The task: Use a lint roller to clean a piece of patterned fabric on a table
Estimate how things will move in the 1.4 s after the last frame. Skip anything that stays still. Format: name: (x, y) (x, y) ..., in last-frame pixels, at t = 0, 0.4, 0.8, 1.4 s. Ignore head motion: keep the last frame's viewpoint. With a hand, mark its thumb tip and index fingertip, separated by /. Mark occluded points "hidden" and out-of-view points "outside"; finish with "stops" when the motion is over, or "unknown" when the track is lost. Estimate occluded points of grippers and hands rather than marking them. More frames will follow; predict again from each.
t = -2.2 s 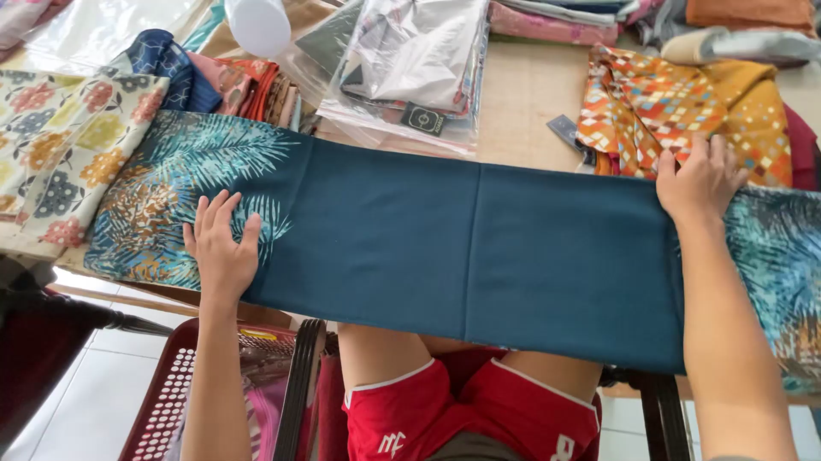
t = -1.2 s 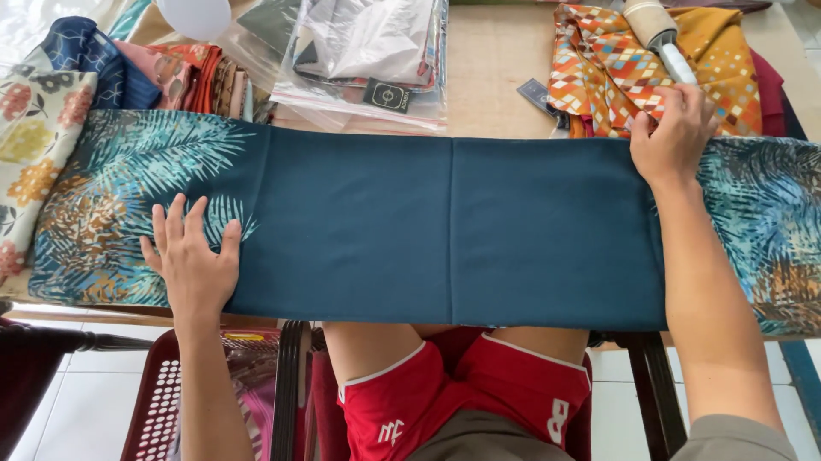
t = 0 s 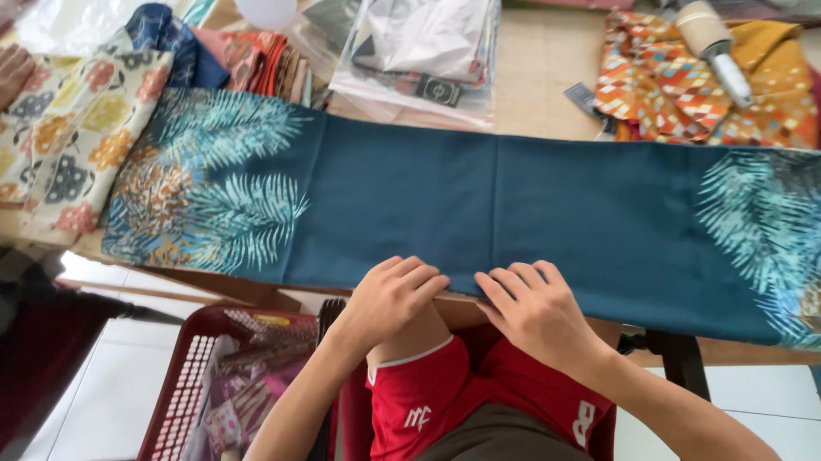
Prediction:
left hand: (437, 283)/(435, 290) (390, 282)/(413, 264) (208, 250)/(242, 228) (145, 245)/(165, 214)
right hand: (487, 303)/(479, 278) (685, 317)/(654, 278) outside/(786, 289) outside

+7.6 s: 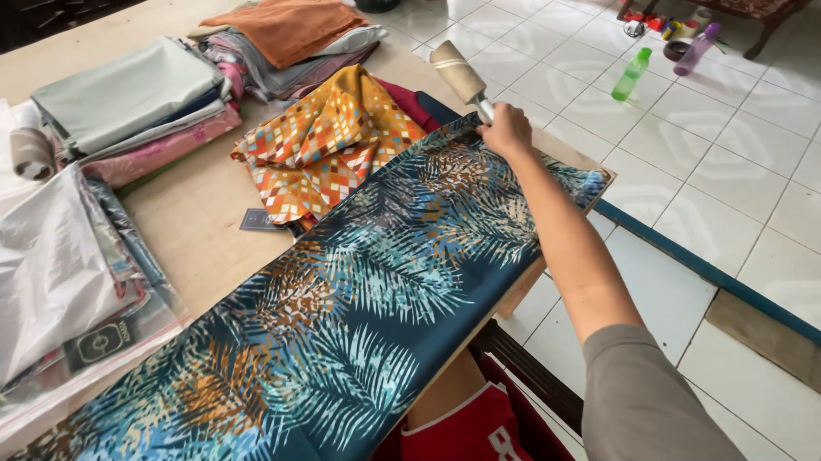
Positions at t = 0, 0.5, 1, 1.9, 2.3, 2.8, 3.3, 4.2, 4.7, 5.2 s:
lint roller with white handle: (464, 81) (458, 110) (500, 136) (516, 228) (622, 158) (544, 214) (482, 285) (561, 199) (548, 215) (611, 135)
right hand: (477, 130)/(486, 125) (468, 155)/(484, 168) (509, 161)/(530, 167) (550, 264)/(583, 278) (620, 186)/(633, 180) (571, 251)/(596, 262) (527, 312)/(557, 316) (589, 236)/(611, 245) (587, 247)/(613, 251) (635, 177)/(656, 196)

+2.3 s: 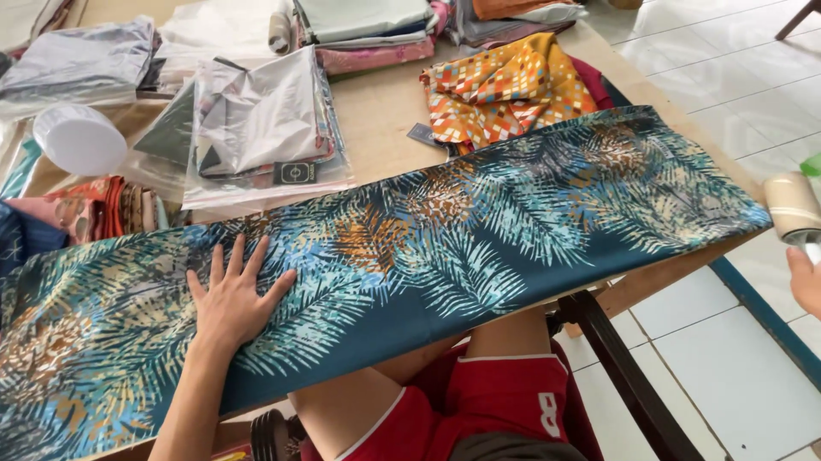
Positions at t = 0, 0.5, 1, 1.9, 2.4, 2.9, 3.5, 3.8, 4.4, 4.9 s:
lint roller with white handle: (795, 218) (689, 227) (601, 262) (710, 225) (684, 240) (806, 174) (676, 132) (677, 121) (674, 143) (669, 140)
left hand: (294, 275)/(267, 238) (282, 241)/(247, 242) unknown
right hand: (779, 245)/(798, 246) (705, 268)/(725, 293) (639, 298)/(666, 315) (727, 267)/(746, 289) (715, 283)/(742, 301) (816, 223)/outside (676, 159)/(697, 173) (679, 160)/(701, 169) (689, 172)/(710, 167) (685, 171)/(707, 165)

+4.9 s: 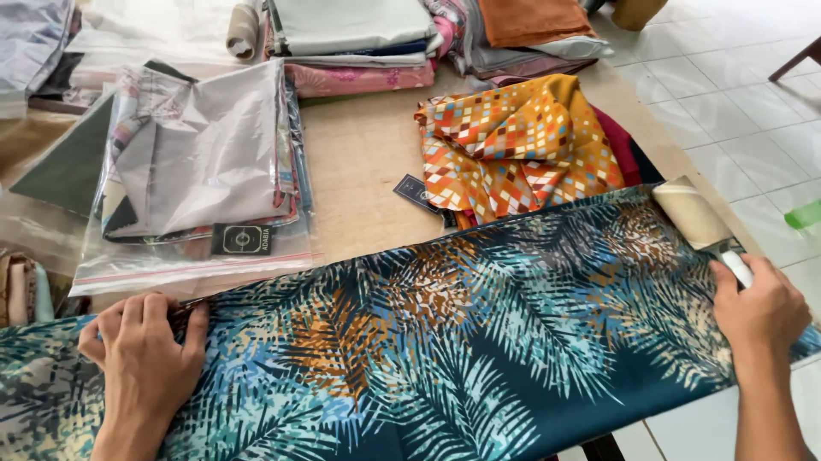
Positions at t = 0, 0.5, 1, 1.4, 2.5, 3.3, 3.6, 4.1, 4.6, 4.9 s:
lint roller with white handle: (699, 223) (662, 234) (708, 222) (682, 220) (663, 223) (705, 210) (657, 285) (744, 327) outside (717, 250)
left hand: (202, 312)/(175, 314) (201, 310)/(175, 314) (200, 312)/(180, 310) (200, 311)/(184, 308) (190, 304)/(165, 291) (188, 298)/(174, 292) (177, 292)/(167, 288) (175, 289)/(161, 286) (183, 307)/(167, 306) (183, 306)/(167, 301)
right hand: (715, 264)/(740, 260) (691, 269)/(710, 256) (724, 260)/(737, 266) (706, 263)/(718, 258) (694, 265)/(710, 255) (724, 264)/(740, 252) (706, 340)/(718, 322) (796, 396)/(804, 405) outside (759, 312)/(771, 309)

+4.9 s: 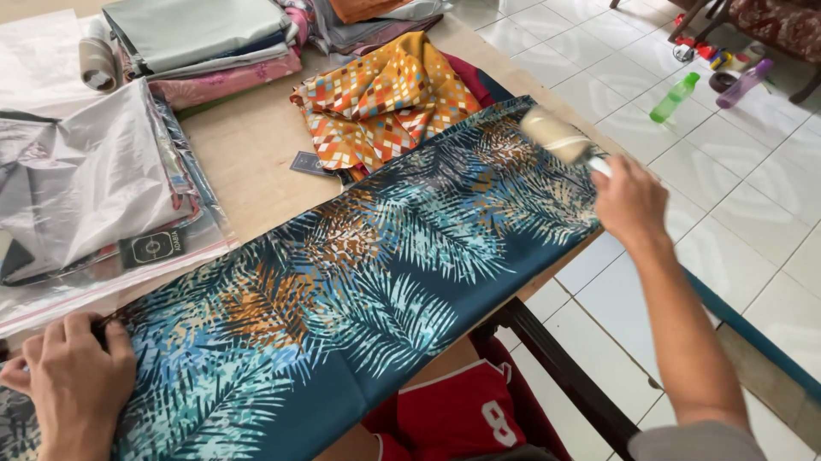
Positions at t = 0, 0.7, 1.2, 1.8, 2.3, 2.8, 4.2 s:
lint roller with white handle: (562, 140) (551, 120) (557, 117) (559, 117) (549, 116) (528, 168) (582, 192)
left hand: (114, 326)/(97, 329) (123, 323)/(114, 324) (115, 322)/(110, 326) (113, 322)/(109, 324) (110, 320)/(107, 324) (110, 318)/(106, 319) (100, 317)/(98, 323)
right hand: (601, 176)/(610, 171) (579, 152)/(589, 146) (583, 152)/(593, 144) (584, 150)/(594, 143) (573, 143)/(581, 142) (571, 196)/(574, 187) (624, 226)/(629, 211)

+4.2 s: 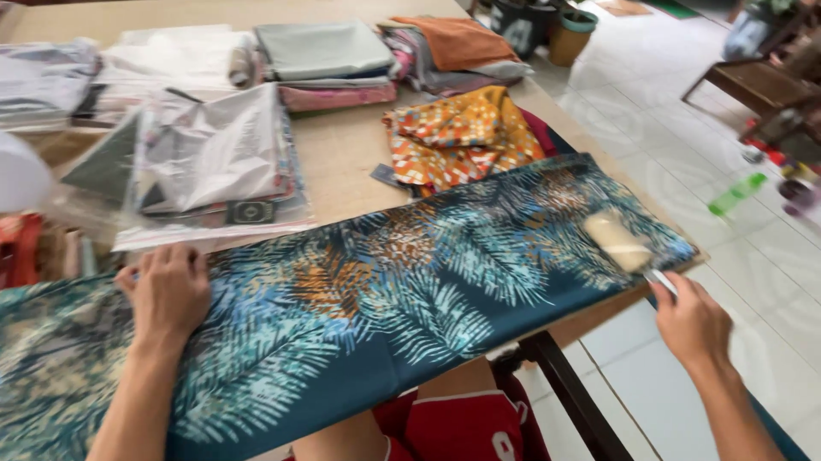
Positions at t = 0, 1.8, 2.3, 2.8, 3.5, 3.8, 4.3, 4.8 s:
lint roller with white handle: (623, 247) hidden (593, 160) (564, 210) (486, 324) (527, 279) (670, 226) (348, 359)
left hand: (198, 257)/(194, 262) (206, 257)/(196, 264) (205, 249)/(200, 262) (206, 245)/(200, 258) (351, 320)/(326, 286) (357, 381)/(329, 325) (353, 374)/(314, 330) (406, 419)/(405, 407)

